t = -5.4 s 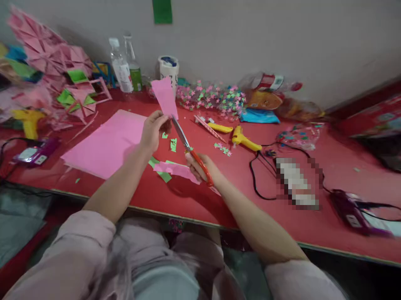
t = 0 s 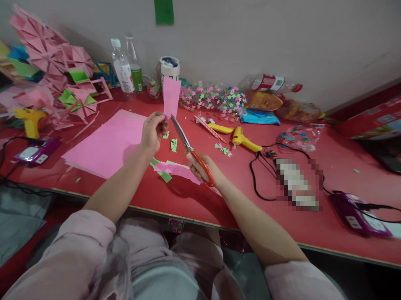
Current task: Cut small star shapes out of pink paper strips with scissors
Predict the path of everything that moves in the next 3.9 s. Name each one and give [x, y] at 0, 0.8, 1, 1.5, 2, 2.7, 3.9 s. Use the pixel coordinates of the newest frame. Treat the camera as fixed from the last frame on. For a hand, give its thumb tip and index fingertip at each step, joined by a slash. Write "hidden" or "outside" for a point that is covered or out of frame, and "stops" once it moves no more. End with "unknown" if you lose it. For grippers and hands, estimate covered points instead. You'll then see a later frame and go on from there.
short pink paper strip: [171, 96] [187, 108] [186, 109] [186, 110] [186, 111] [186, 112] [184, 101]

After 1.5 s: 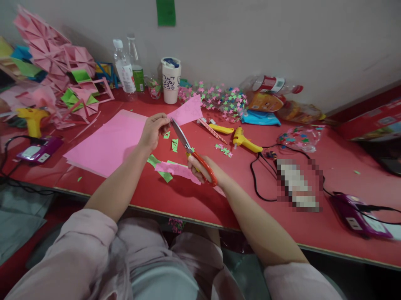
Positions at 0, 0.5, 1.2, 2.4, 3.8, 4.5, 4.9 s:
short pink paper strip: [187, 111] [187, 112] [187, 113] [185, 102] [183, 102] [183, 101] [188, 119]

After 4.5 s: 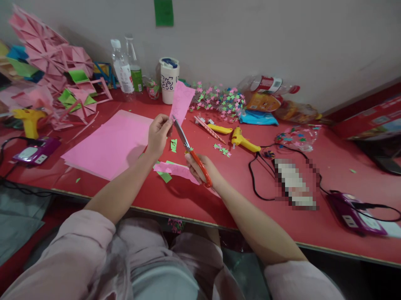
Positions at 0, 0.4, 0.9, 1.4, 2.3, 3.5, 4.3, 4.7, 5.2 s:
short pink paper strip: [182, 101] [187, 119] [188, 124] [185, 131] [185, 133] [182, 133] [190, 126] [193, 124] [194, 125]

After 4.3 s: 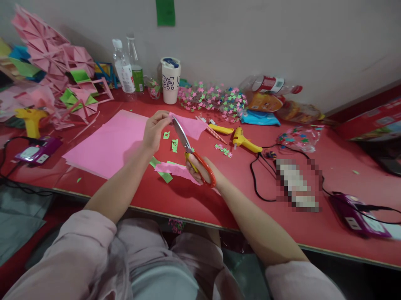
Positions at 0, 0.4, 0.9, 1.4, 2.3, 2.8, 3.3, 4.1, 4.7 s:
red-handled scissors: [189, 149] [189, 149] [189, 150] [190, 150] [228, 135] [227, 135] [225, 134] [217, 138] [193, 149]
short pink paper strip: [191, 127] [194, 124] [195, 126] [195, 125] [205, 135] [204, 137] [201, 138] [191, 139] [161, 115]
left hand: [170, 118]/[170, 122] [174, 120]/[174, 125] [173, 121]/[174, 126] [173, 121]/[174, 126] [188, 139]/[187, 144] [189, 156]/[185, 158] [190, 137]/[190, 142] [198, 144]/[194, 155] [169, 119]/[174, 123]
right hand: [187, 152]/[190, 167] [188, 152]/[189, 167] [187, 153]/[189, 166] [185, 152]/[191, 165] [210, 141]/[216, 153] [208, 141]/[215, 152] [207, 143]/[214, 156] [202, 145]/[209, 157] [186, 155]/[194, 163]

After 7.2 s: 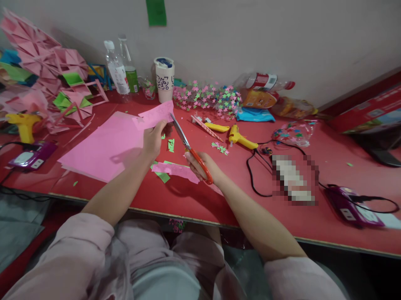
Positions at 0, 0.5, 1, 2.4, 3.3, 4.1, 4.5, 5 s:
short pink paper strip: [156, 114] [156, 115] [159, 113] [167, 122] [169, 125] [167, 123] [166, 119] [161, 112]
left hand: [165, 119]/[170, 124] [164, 119]/[170, 125] [161, 115]/[163, 118] [170, 121]/[169, 123] [173, 121]/[171, 124] [171, 120]/[170, 122] [168, 122]/[170, 121] [167, 117]/[170, 121]

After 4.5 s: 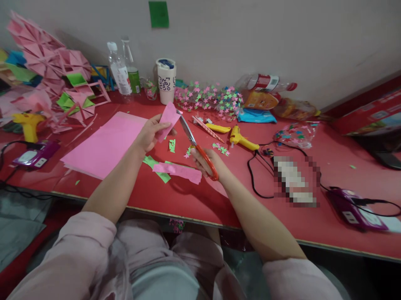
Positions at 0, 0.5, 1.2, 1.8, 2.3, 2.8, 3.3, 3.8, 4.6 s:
red-handled scissors: [195, 145] [192, 146] [189, 148] stops
short pink paper strip: [168, 120] [163, 113] [155, 112] [153, 111] [155, 110] [158, 111] [159, 111] [162, 106] [162, 106]
right hand: [188, 148]/[195, 158] [184, 149]/[193, 161] [183, 152]/[192, 162] [181, 156]/[191, 164] [180, 156]/[191, 164] [182, 154]/[190, 163] stops

